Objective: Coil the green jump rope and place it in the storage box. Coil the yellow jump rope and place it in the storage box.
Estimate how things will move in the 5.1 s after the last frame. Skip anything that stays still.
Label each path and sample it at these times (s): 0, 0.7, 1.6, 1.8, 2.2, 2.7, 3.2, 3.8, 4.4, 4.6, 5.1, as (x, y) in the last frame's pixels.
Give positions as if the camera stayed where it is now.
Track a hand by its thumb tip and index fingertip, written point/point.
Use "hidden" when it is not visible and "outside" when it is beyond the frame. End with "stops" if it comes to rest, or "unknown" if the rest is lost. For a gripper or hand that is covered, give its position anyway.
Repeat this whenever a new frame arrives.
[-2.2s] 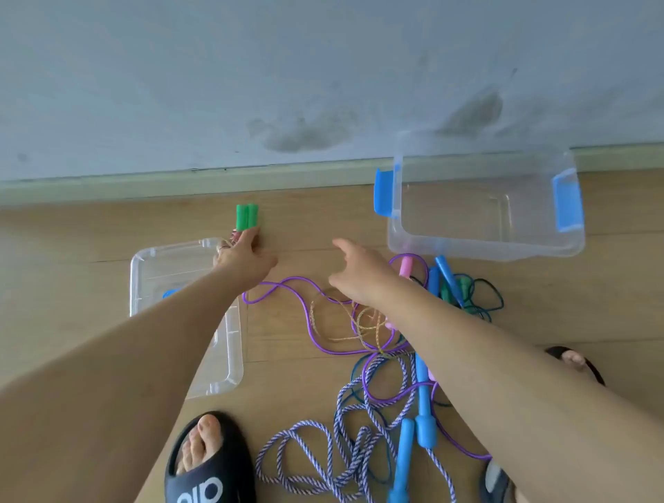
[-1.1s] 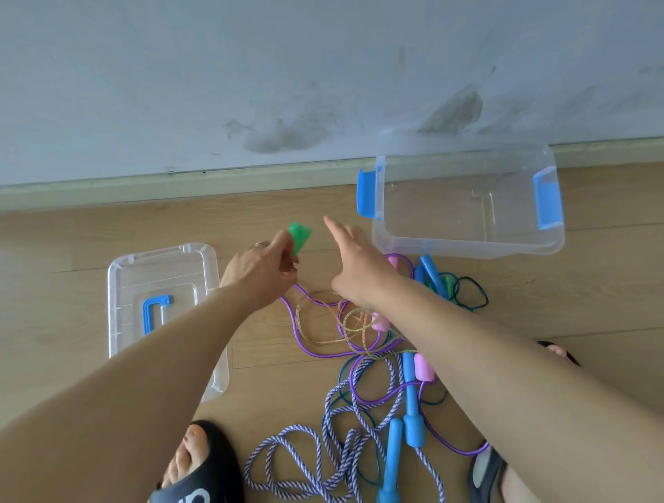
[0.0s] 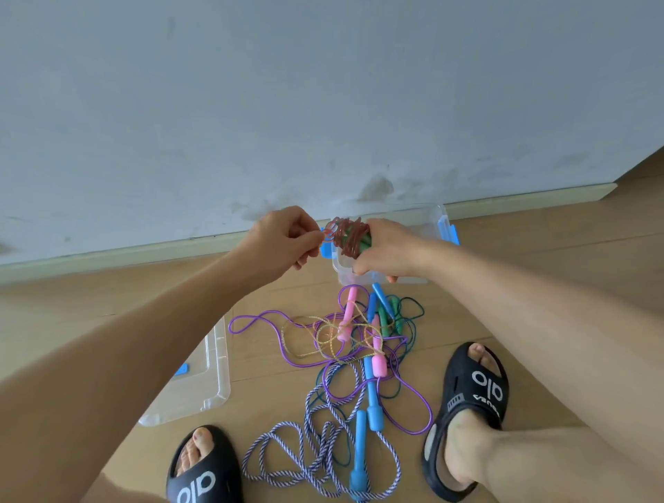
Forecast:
green-handled jump rope with reddish cord: (351, 238) (363, 228) (340, 261) stops
yellow jump rope with blue handles: (337, 334) (337, 334) (337, 334) (337, 334) (337, 334) (353, 330) (349, 324) (345, 286) (352, 238) (313, 283) (303, 234)
left hand: (318, 235)/(314, 238) (328, 203)/(337, 223) (324, 255)/(321, 255) (325, 252)/(319, 256) (332, 288)/(328, 300) (343, 296)/(341, 305) (343, 329)/(337, 301) (349, 324)/(342, 291) (307, 278)/(279, 302) (318, 259)/(290, 288) (264, 257)/(230, 274)
right hand: (358, 267)/(367, 253) (349, 248)/(349, 241) (345, 253)/(345, 258) (357, 235)/(355, 230) (374, 298)/(384, 297) (360, 333)/(375, 318) (360, 317)/(360, 320) (346, 286)/(338, 291) (401, 214)/(398, 214) (368, 232)/(333, 206) (340, 238)/(358, 245)

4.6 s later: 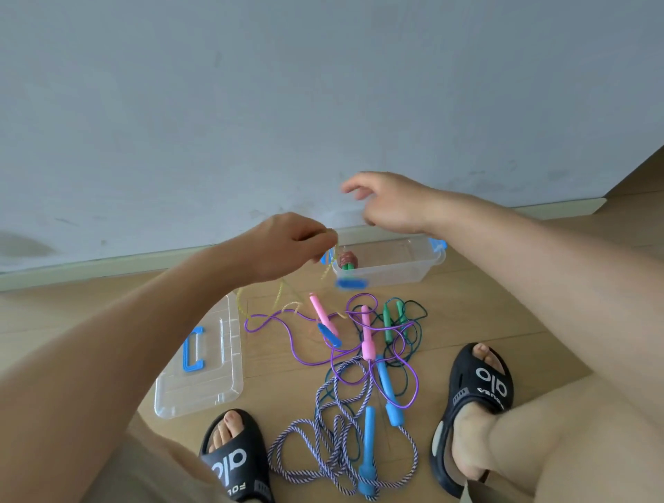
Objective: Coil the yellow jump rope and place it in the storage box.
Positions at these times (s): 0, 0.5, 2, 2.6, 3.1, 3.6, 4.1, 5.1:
yellow jump rope with blue handles: (327, 264) (317, 225) (305, 207) (311, 211) (320, 211) (313, 213) (308, 241) (332, 217)
left hand: (332, 234)/(309, 258) (286, 237)/(258, 250) (302, 204)/(267, 212) (299, 217)/(263, 227) (304, 216)/(256, 221) (302, 201)/(280, 239) (293, 193)/(291, 229) (286, 260)/(288, 226)
right hand: (374, 215)/(345, 197) (350, 221)/(365, 228) (317, 209)/(326, 217) (328, 231)/(339, 233) (369, 204)/(379, 208) (344, 238)/(342, 247) (304, 276)/(319, 281) (345, 215)/(348, 232)

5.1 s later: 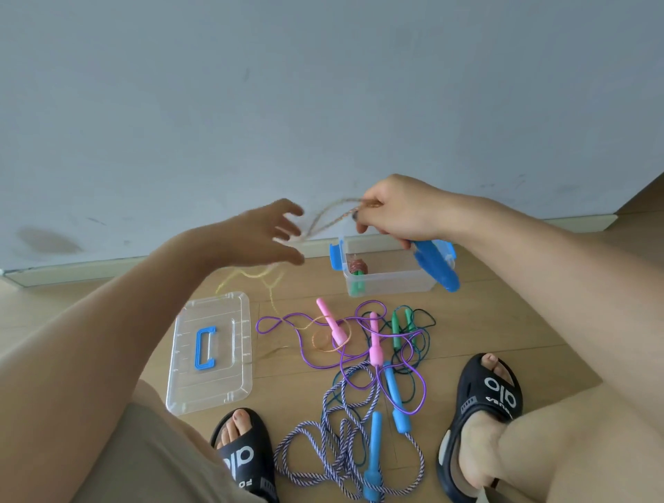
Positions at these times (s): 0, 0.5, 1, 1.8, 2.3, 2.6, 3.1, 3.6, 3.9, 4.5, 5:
yellow jump rope with blue handles: (348, 218) (334, 218) (341, 232) (337, 227) (337, 230) (338, 213) (335, 227) (302, 245) (302, 257) (313, 237) (310, 221)
left hand: (303, 257)/(306, 226) (306, 209)/(302, 225) (282, 216)/(269, 233) (334, 215)/(334, 237) (339, 204)/(334, 243) (335, 185)/(293, 204) (346, 205)/(357, 225) (333, 213)/(342, 232) (345, 234)/(327, 263) (321, 248)/(324, 262) (311, 219)/(325, 240)
right hand: (361, 215)/(363, 231) (367, 228)/(360, 243) (360, 241)/(360, 250) (340, 238)/(352, 235) (336, 253)/(338, 229) (342, 239)/(352, 207) (315, 251)/(333, 185) (349, 230)/(318, 167) (347, 266)/(328, 239) (344, 215)/(351, 239) (346, 206)/(338, 231)

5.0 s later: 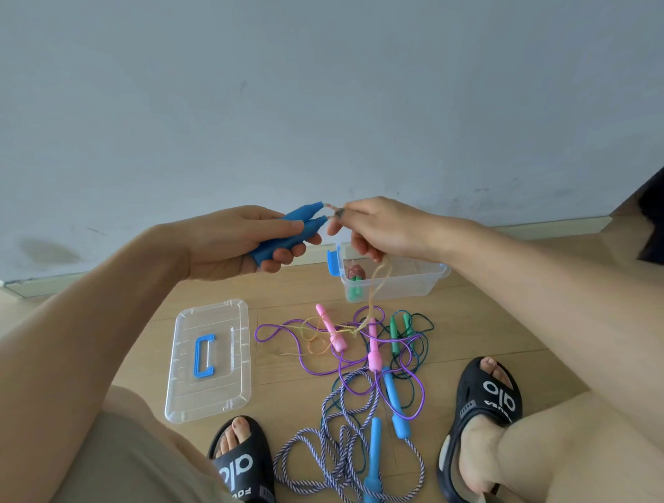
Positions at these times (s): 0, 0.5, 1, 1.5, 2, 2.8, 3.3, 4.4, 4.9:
yellow jump rope with blue handles: (304, 228) (305, 233) (304, 228) (284, 200) (330, 245) (301, 208) (294, 173) (322, 245) (316, 258)
left hand: (304, 226)/(319, 246) (305, 239)/(308, 260) (313, 232)/(309, 249) (289, 207)/(290, 216) (341, 252)/(307, 267) (308, 223)/(294, 240) (306, 185)/(293, 194) (332, 265)/(302, 249) (339, 249)/(311, 274)
right hand: (339, 212)/(332, 237) (344, 205)/(345, 221) (346, 199)/(347, 217) (303, 228)/(326, 242) (325, 224)/(327, 250) (336, 190)/(332, 218) (330, 188)/(327, 182) (334, 263)/(332, 281) (306, 226)/(356, 248)

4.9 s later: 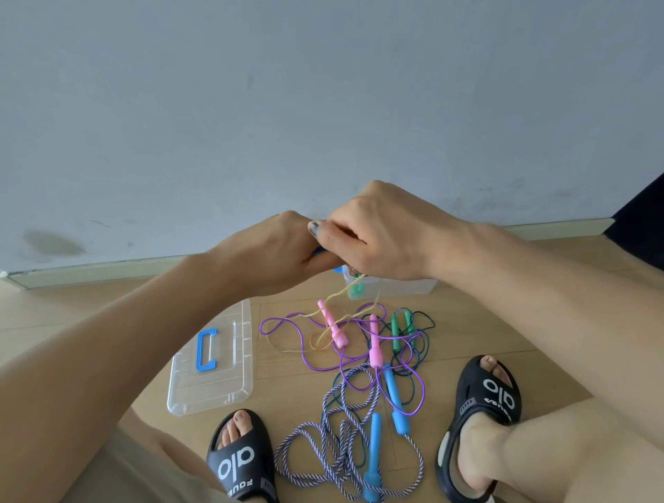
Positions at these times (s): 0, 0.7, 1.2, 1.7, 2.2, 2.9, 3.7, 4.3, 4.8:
yellow jump rope with blue handles: (324, 252) (336, 209) (316, 215) (384, 267) (384, 261) (315, 198) (334, 246) (342, 221) (320, 223)
left hand: (346, 244)/(319, 268) (330, 183)/(333, 232) (322, 210)/(318, 224) (393, 274)/(368, 273) (409, 273)/(376, 283) (312, 182)/(319, 202) (328, 262)/(313, 255) (332, 248)/(333, 254) (313, 237)/(300, 245)
right hand: (315, 220)/(364, 244) (336, 202)/(350, 231) (341, 217)/(381, 235) (329, 174)/(386, 188) (310, 154)/(360, 175) (344, 205)/(353, 247) (329, 222)/(375, 233) (341, 236)/(368, 244) (334, 240)/(357, 258)

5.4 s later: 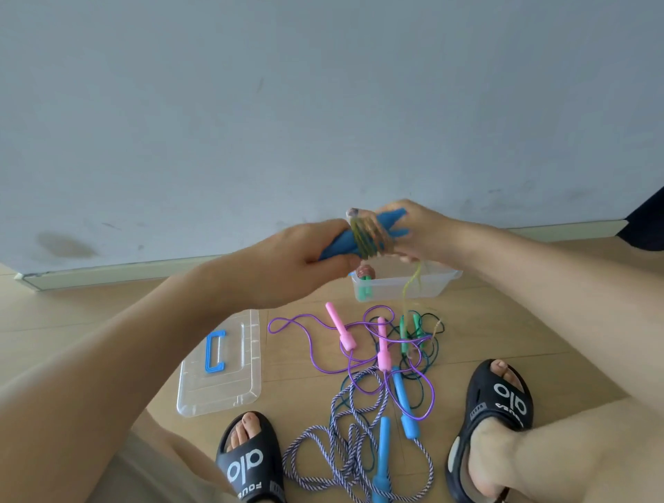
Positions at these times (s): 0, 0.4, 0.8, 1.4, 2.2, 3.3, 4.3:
yellow jump rope with blue handles: (365, 234) (317, 221) (369, 260) (321, 206) (387, 258) (362, 227) (377, 212)
left hand: (359, 262)/(342, 263) (311, 240)/(297, 236) (353, 269)/(347, 266) (304, 208)/(300, 220) (365, 259)/(355, 267) (343, 225)/(337, 243) (355, 216)/(355, 233)
right hand: (353, 229)/(384, 237) (331, 250)/(381, 268) (338, 196)/(392, 203) (344, 240)/(378, 280) (346, 198)/(406, 202) (369, 255)/(374, 273) (386, 230)/(399, 246)

